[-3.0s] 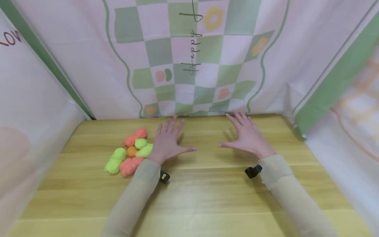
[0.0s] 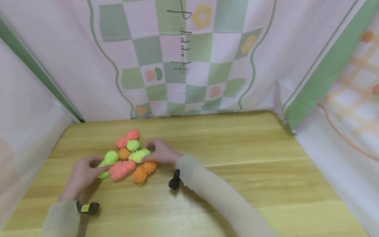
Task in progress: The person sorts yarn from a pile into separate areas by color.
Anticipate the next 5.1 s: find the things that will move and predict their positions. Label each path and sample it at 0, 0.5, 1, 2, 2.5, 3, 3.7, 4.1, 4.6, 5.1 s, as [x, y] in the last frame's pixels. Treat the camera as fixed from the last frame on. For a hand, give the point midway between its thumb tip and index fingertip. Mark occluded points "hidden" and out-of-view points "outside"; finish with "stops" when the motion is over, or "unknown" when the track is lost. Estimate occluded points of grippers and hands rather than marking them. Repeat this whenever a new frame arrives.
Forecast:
small neon green yarn skein: [139, 156] [157, 140] [185, 125] [232, 130] stops
large neon green yarn skein: [108, 164] [108, 164] [108, 164] [108, 163] [99, 153] [118, 132] [155, 113] [174, 111] [194, 128] [200, 137]
left hand: [116, 164] [116, 164] [115, 164] [116, 164] [104, 154] [123, 133] [161, 114] [179, 112] [199, 128] [206, 135]
right hand: [150, 155] [168, 140] [195, 125] [242, 131] stops

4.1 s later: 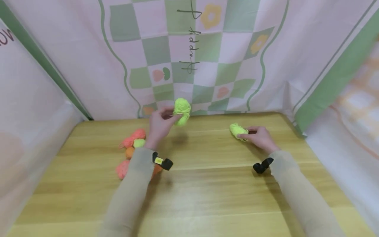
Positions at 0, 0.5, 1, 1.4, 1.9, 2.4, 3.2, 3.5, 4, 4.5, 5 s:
large neon green yarn skein: [182, 111] [201, 129] [207, 137] [215, 136] [220, 128] [227, 135] stops
left hand: [186, 113] [206, 129] [214, 136] [221, 134] [226, 126] [229, 131] [229, 126] [225, 118] [208, 110] [172, 109] [150, 115]

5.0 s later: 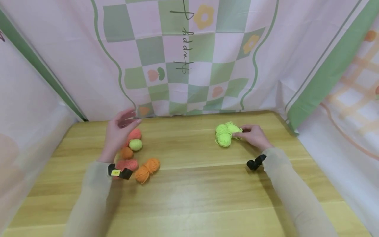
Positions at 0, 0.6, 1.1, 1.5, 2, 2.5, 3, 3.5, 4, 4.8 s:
small neon green yarn ball: [136, 145] [136, 145] [136, 145] [137, 144] [136, 142] [134, 138] [139, 132] [150, 129] [168, 129] [201, 140]
left hand: [145, 114] [142, 138] [145, 145] [145, 145] [144, 143] [142, 139] [147, 133] [158, 130] [177, 130] [209, 141]

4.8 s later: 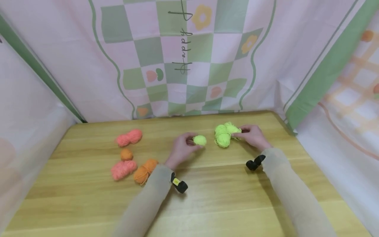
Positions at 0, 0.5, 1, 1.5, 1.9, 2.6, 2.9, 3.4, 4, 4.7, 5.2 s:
small neon green yarn ball: [200, 140] [205, 131] [206, 119] [210, 126] [214, 125] [219, 126] stops
left hand: [208, 141] [214, 131] [215, 119] [217, 126] [220, 126] [222, 127] [216, 120] [202, 107] [169, 110] [141, 133] [136, 145]
right hand: [242, 132] [242, 132] [242, 132] [242, 132] [242, 131] [243, 130] [245, 128] [245, 120] [230, 121] [209, 135] [194, 146]

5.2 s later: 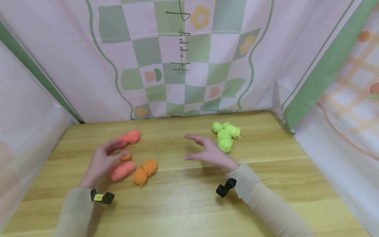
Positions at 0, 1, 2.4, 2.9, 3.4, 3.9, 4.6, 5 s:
orange yarn skein: [145, 172] [145, 172] [148, 170] [154, 165] [164, 159] [175, 146] [178, 130] [178, 131]
left hand: [134, 146] [133, 153] stops
right hand: [193, 146] [164, 164] [158, 167] [164, 163] [175, 157] [185, 145] [189, 129] [189, 130]

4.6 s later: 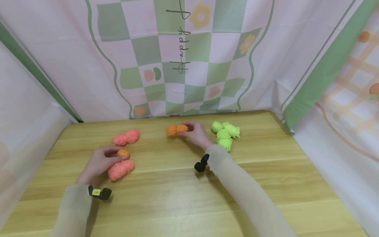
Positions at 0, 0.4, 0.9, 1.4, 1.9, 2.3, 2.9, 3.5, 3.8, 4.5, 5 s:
small orange yarn ball: [123, 154] [124, 154] [123, 152] [130, 142] [148, 139] [161, 141] [174, 140] stops
left hand: [132, 153] [133, 153] [133, 150] [141, 142] [158, 139] [171, 140] [184, 141] [187, 140] [186, 138] [179, 134] [169, 130]

